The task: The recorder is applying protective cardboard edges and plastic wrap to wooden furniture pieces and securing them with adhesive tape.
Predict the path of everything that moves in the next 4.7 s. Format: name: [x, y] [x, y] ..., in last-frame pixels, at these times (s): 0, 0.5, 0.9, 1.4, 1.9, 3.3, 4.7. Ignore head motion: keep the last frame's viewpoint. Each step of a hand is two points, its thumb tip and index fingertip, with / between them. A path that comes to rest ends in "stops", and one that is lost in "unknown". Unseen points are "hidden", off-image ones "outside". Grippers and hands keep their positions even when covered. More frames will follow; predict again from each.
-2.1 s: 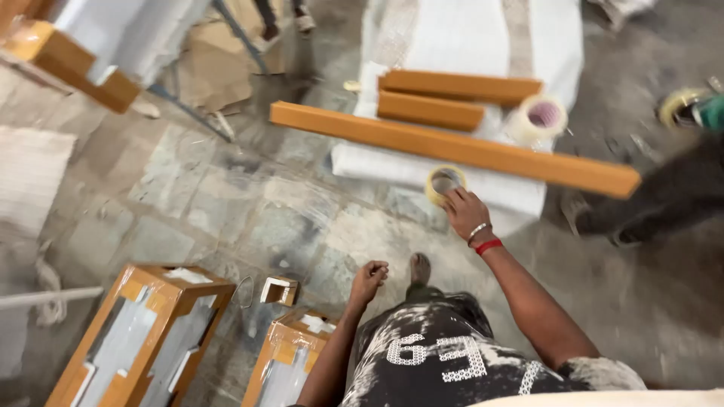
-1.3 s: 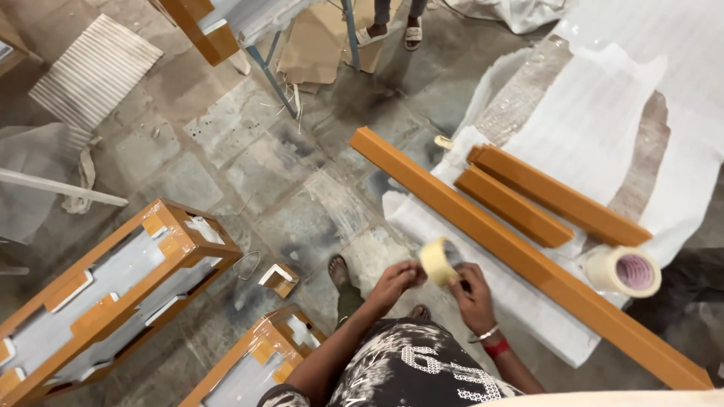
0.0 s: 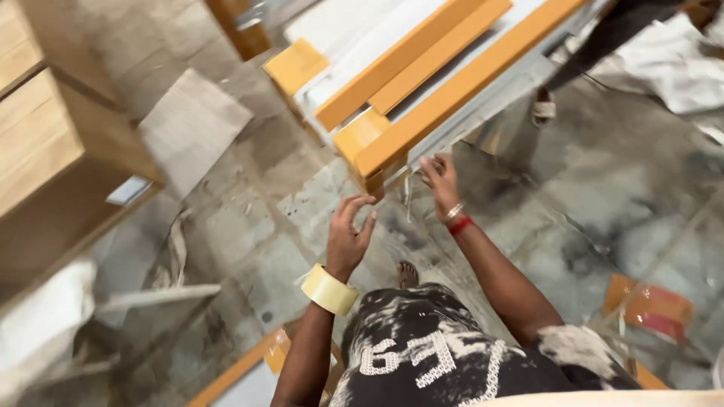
clear adhesive tape roll: [329, 291] [282, 166] [277, 154] [278, 136] [242, 120] [236, 80] [232, 79]
long orange cardboard edge protector: [396, 62] [396, 62] [396, 62] [396, 62] [397, 50] [351, 43] [363, 28]
long orange cardboard edge protector: [469, 85] [457, 77] [440, 86] [421, 88] [399, 71] stops
left hand: [374, 215]/[371, 203] [357, 169]/[370, 147] [342, 169]/[360, 151] [336, 167]/[356, 147] [309, 114]/[317, 94] [272, 93]/[291, 76] [268, 98]/[284, 80]
right hand: [424, 162]/[432, 155] [408, 133]/[430, 130] [407, 140]/[422, 136] [405, 135]/[422, 131] [328, 97]/[359, 96] [310, 47]/[342, 34] [308, 54]/[338, 43]

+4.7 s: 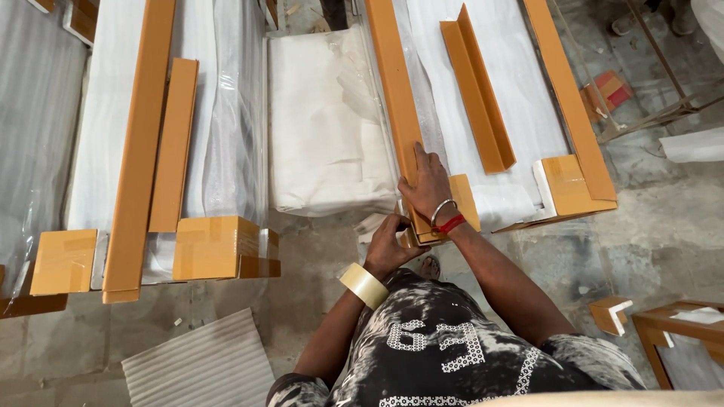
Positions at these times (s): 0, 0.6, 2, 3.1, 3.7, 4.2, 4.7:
clear adhesive tape roll: [364, 285] [363, 286] [375, 282] [371, 281] [395, 263] [391, 212] [421, 271]
long orange cardboard edge protector: [398, 113] [398, 112] [416, 88] [409, 90] [418, 127] [407, 120] [432, 85]
short orange cardboard edge protector: [476, 90] [476, 90] [511, 73] [536, 114] [539, 231] [521, 213] [521, 213]
left hand: [427, 250]/[409, 223] [429, 250]/[410, 222] [435, 245]/[418, 219] [429, 243]/[412, 217] [433, 189]/[405, 171] [428, 156]/[407, 140] [442, 202]/[436, 184]
right hand: [401, 181]/[419, 142] [402, 181]/[418, 144] [538, 121]/[537, 119] [621, 156]/[619, 158] [617, 224]/[616, 227] [599, 197]/[600, 197] [622, 178]/[629, 183]

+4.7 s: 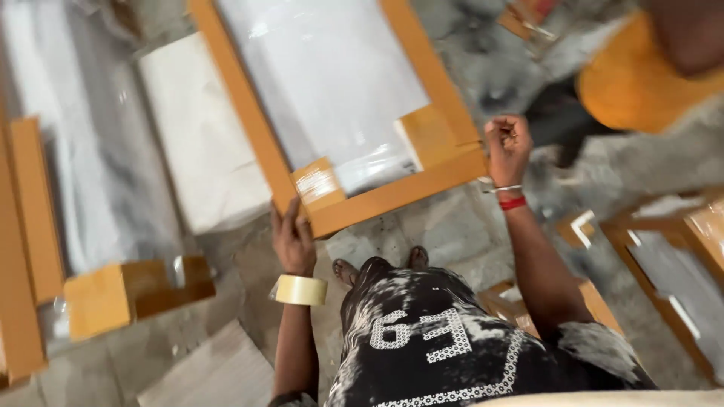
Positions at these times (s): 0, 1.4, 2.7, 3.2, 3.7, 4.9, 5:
clear adhesive tape roll: [301, 291] [402, 140] [283, 297] [271, 290] [314, 208] [358, 180] [360, 184]
long orange cardboard edge protector: [243, 107] [234, 74] [202, 58] [201, 68] [204, 17] stops
long orange cardboard edge protector: [430, 70] [411, 41] [386, 4] stops
short orange cardboard edge protector: [398, 194] [408, 187] [383, 188] [369, 190] [398, 176] [392, 184] [389, 187]
left hand: [304, 216]/[297, 199] [454, 102]/[425, 64] [338, 243]/[310, 204] [331, 240]/[296, 202] [387, 214]/[377, 136] [430, 191]/[429, 110] [435, 194]/[431, 112]
right hand: [478, 131]/[489, 132] [465, 174]/[474, 149] [483, 150]/[479, 136] [500, 135]/[480, 135] [495, 134]/[473, 137] [498, 140]/[474, 137] [503, 157]/[483, 152]

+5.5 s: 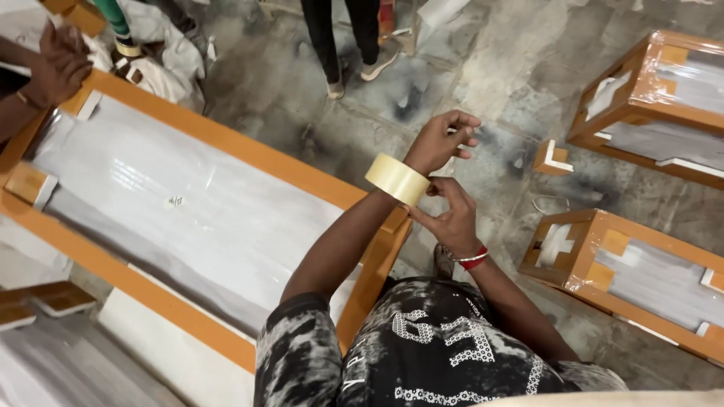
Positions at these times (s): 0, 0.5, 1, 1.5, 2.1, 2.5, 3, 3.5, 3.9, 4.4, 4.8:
clear adhesive tape roll: [397, 180] [452, 168] [445, 177] [458, 238] [436, 243] [437, 235] [433, 230] [413, 260] [432, 243] [351, 385] outside
left hand: [469, 127]/[474, 123] [427, 169]/[433, 175] [420, 160]/[409, 142] [355, 152]/[348, 147] [356, 192]/[354, 190] [413, 227]/[408, 190] [412, 222]/[406, 191] [422, 206]/[425, 173] [358, 296]/[362, 266] [320, 330]/[321, 297] [311, 339]/[311, 309]
right hand: [407, 206]/[428, 181] [436, 191]/[472, 167] [432, 209]/[455, 183] [474, 213]/[458, 215] [449, 217]/[434, 219] [450, 212]/[438, 215] [456, 198]/[446, 203] [440, 221]/[437, 231] [477, 213]/[461, 223] [403, 342]/[394, 339] [326, 376]/[320, 373]

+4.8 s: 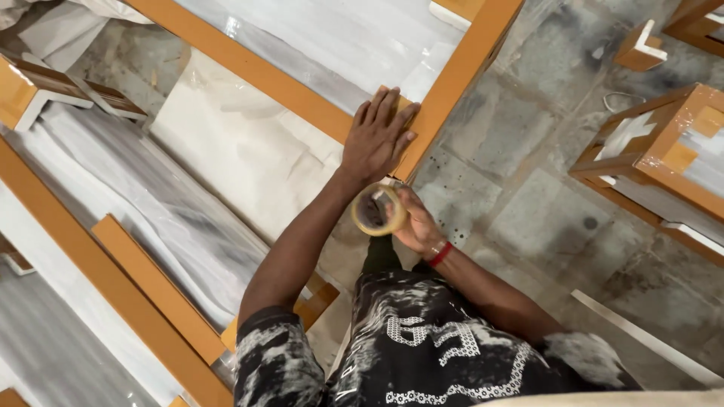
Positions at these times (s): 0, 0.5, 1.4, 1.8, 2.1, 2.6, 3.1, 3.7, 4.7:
clear adhesive tape roll: [379, 210] [383, 186] outside [189, 2] outside outside hidden hidden hidden
left hand: [414, 132]/[415, 103] [377, 170]/[361, 154] [191, 10]/[191, 13] [190, 17]/[189, 22] [191, 12]/[189, 20] [356, 71]/[357, 57] [411, 102]/[401, 99] [414, 127]/[403, 81] [395, 160]/[406, 90]
right hand: [405, 195]/[398, 193] [422, 185]/[417, 183] [468, 126]/[464, 138] [485, 108]/[513, 80] [475, 104]/[492, 75] [486, 128]/[493, 98] [558, 172]/[581, 142] [482, 113]/[494, 87] [479, 109]/[489, 83]

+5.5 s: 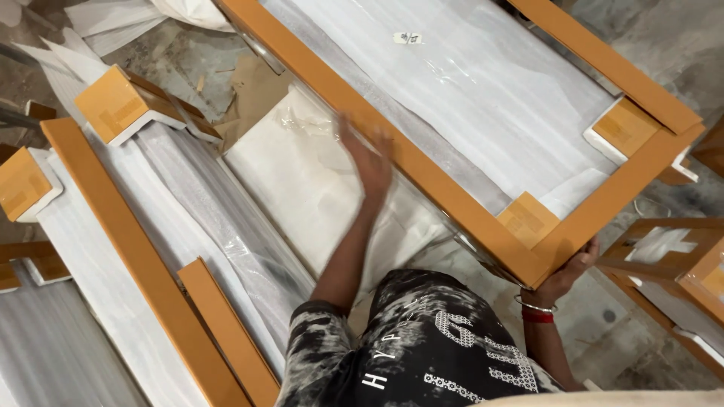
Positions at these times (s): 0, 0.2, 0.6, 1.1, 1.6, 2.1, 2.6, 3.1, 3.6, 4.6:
clear adhesive tape roll: [260, 59] [260, 59] [260, 59] [260, 59] [260, 59] [260, 59] [260, 59] [260, 59] [260, 59] [582, 52]
left hand: [381, 128]/[342, 115] [323, 86]/[306, 90] [467, 195]/[427, 181] [571, 229]/[559, 189] [645, 136]/[641, 75] [653, 122]/[661, 62] [649, 110]/[647, 55] [668, 96]/[632, 53] [673, 88]/[640, 45] [660, 86]/[632, 43]
right hand: [588, 260]/[592, 232] [578, 253]/[592, 235] [575, 240]/[597, 225] [576, 245]/[564, 217] outside [723, 43]/[686, 42] [686, 36]/[654, 42] [668, 29]/[645, 33] outside/[549, 3] [620, 17]/[599, 22]

